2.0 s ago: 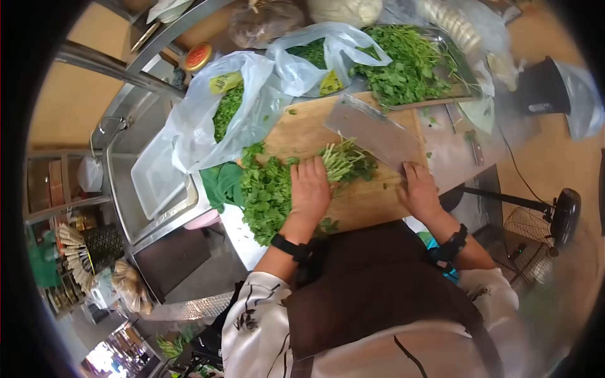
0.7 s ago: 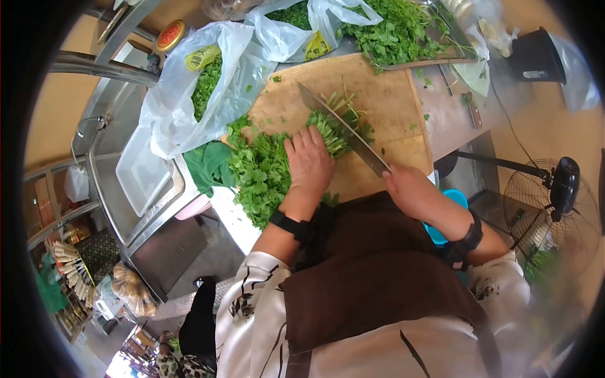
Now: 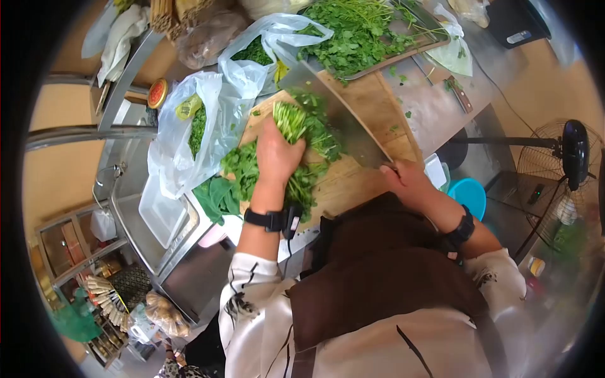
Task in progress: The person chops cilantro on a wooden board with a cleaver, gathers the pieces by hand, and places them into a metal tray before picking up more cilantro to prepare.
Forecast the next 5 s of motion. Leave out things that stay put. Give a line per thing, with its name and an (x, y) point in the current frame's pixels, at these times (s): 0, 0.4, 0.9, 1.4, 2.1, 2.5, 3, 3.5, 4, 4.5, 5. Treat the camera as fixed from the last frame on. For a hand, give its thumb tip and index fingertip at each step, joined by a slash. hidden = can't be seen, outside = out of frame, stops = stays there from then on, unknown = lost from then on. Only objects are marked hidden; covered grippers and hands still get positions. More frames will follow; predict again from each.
steel cleaver with wooden handle: (342, 121) (398, 121) (375, 121) (358, 127) (351, 117) (347, 118) stops
bunch of cilantro: (282, 159) (295, 151) (291, 167) (287, 175) (287, 166) (295, 170) (291, 173) (295, 173) (297, 169) (296, 171) (290, 172)
left hand: (300, 140)/(278, 115) (349, 145)/(315, 106) (334, 157)/(312, 129) (329, 155)/(302, 131) (325, 141)/(289, 119) (320, 149)/(306, 149) (318, 145)/(304, 148) (320, 154)/(309, 153) (314, 146)/(302, 150) (322, 156)/(313, 156) (324, 155)/(314, 157)
right hand: (381, 169)/(390, 176) (424, 172)/(424, 170) (412, 166)/(413, 142) (395, 163)/(395, 158) (394, 138)/(399, 149) (391, 119)/(398, 118) (323, 149)/(331, 159) (320, 144)/(322, 154) (319, 143)/(325, 155) (322, 146)/(323, 157) (395, 133)/(394, 115)

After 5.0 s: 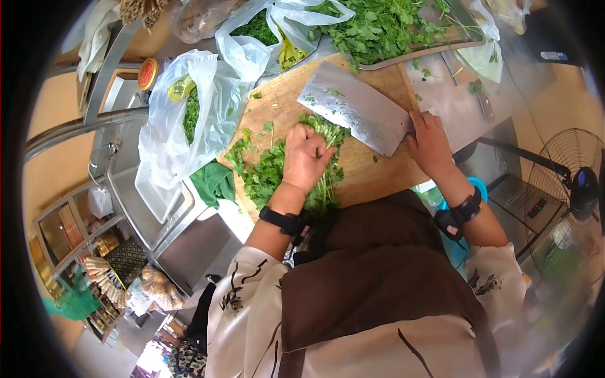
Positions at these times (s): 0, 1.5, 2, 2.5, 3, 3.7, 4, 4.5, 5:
steel cleaver with wooden handle: (359, 110) (329, 116) (336, 121) (340, 139) (329, 121) (334, 129) (324, 127) (326, 130) (333, 140)
right hand: (412, 136)/(414, 115) (380, 143)/(386, 141) (387, 145)/(387, 138) (405, 167)/(397, 154) (380, 146)/(383, 144) (387, 156)/(396, 156) (380, 153)/(384, 152) (377, 158)/(386, 159) (387, 166)/(398, 167)

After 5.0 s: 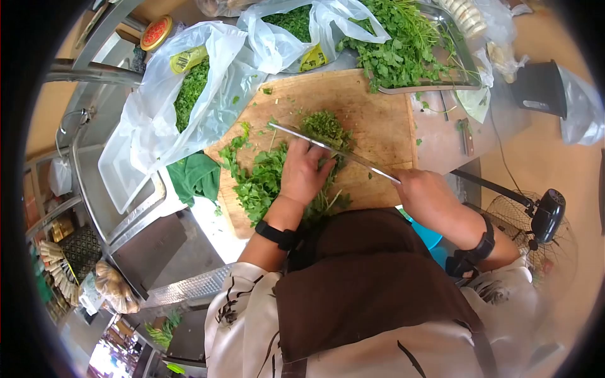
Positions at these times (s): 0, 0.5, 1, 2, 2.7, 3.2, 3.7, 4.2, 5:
steel cleaver with wooden handle: (338, 153) (338, 152) (324, 133) (334, 156) (327, 149) (315, 141) (341, 162) (332, 154) (334, 162)
left hand: (330, 161)/(325, 155) (329, 161)/(325, 155) (328, 161)/(320, 159) (328, 166)/(322, 160) (328, 169)/(320, 166) (328, 171)/(318, 170) stops
right hand: (395, 185)/(403, 187) (396, 186)/(403, 186) (374, 165)/(382, 168) (392, 190)/(400, 189) (385, 184)/(393, 186) (362, 173)/(370, 174) (404, 202)/(404, 199) (388, 193)/(397, 196) (388, 197)/(396, 199)

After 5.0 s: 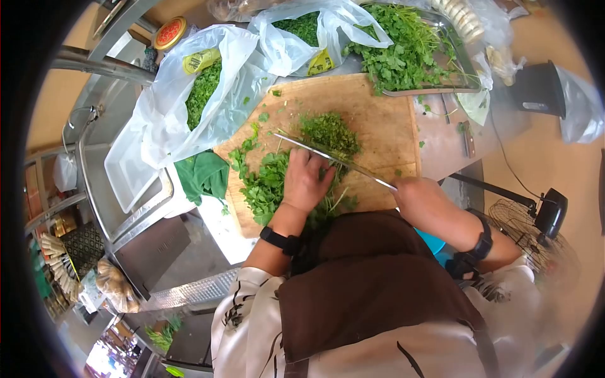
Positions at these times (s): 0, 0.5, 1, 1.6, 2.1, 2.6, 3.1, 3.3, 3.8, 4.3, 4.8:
steel cleaver with wooden handle: (340, 161) (339, 162) (327, 150) (324, 149) (317, 153) (322, 157) (335, 174) (320, 162) (335, 175) (326, 170) (316, 159)
left hand: (330, 170)/(325, 167) (329, 171)/(324, 166) (328, 175)/(324, 169) (327, 176)/(323, 168) (326, 179)/(323, 172) (327, 178)/(323, 172) (326, 176)/(321, 171) stops
right hand: (392, 193)/(400, 196) (394, 193)/(404, 196) (377, 180)/(385, 182) (372, 177)/(380, 180) (362, 181)/(372, 182) (371, 188)/(380, 190) (392, 204)/(402, 205) (372, 191)/(382, 194) (392, 206)/(401, 207) (383, 196)/(392, 197) (366, 183)/(374, 184)

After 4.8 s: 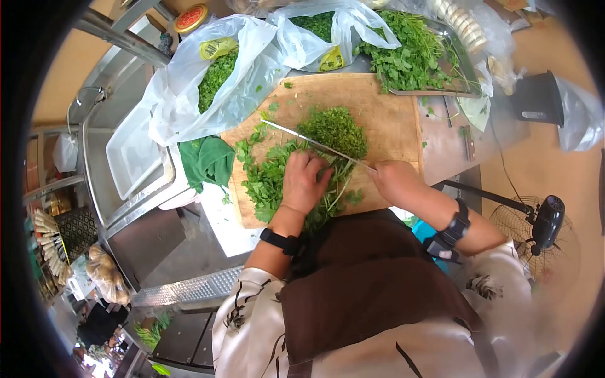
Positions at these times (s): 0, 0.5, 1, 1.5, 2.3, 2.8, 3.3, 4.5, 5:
steel cleaver with wooden handle: (323, 147) (316, 151) (340, 115) (343, 118) (343, 118) (343, 118) (343, 118) (321, 155) (302, 143)
bunch of cilantro: (285, 180) (286, 180) (293, 182) (307, 187) (295, 186) (294, 181) (296, 181) (286, 187) (285, 184)
left hand: (328, 169)/(325, 164) (328, 169)/(323, 163) (329, 185)/(326, 166) (319, 158)/(305, 156) (309, 167)/(292, 171) (304, 167)/(290, 168) (316, 168)/(313, 165) (313, 162)/(313, 153) (311, 163)/(310, 160)
right hand: (371, 174)/(379, 176) (365, 179)/(375, 180) (379, 142)/(380, 136) (351, 191)/(366, 195) (318, 171)/(320, 166) (314, 173)/(316, 167) (323, 179)/(320, 171) (390, 187)/(378, 172) (355, 170)/(354, 164)

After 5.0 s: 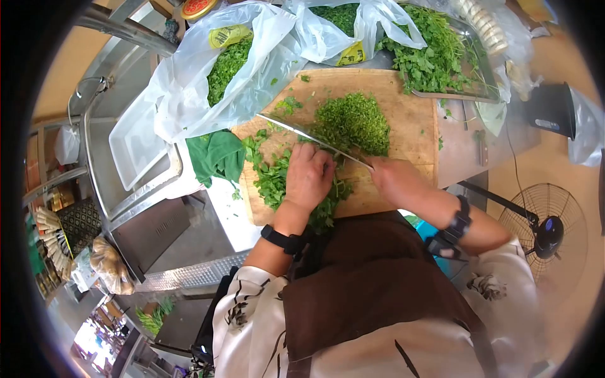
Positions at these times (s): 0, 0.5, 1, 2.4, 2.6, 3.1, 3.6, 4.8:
steel cleaver with wooden handle: (320, 141) (342, 163) (326, 148) (324, 159) (325, 164) (326, 167) (313, 155) (306, 146)
bunch of cilantro: (301, 184) (298, 185) (298, 187) (297, 192) (296, 193) stops
left hand: (328, 163)/(328, 160) (330, 165)/(328, 154) (328, 167)/(325, 164) (327, 170)/(322, 166) (327, 169)/(322, 163) (326, 172)/(320, 166) (325, 173)/(319, 167) (325, 175)/(317, 170)
right hand: (374, 173)/(372, 166) (409, 202)/(404, 191) (385, 178)/(382, 170) (392, 191)/(392, 186) (393, 197)/(392, 192) (393, 198)/(393, 191) (373, 181)/(374, 175) (359, 176)/(363, 173)

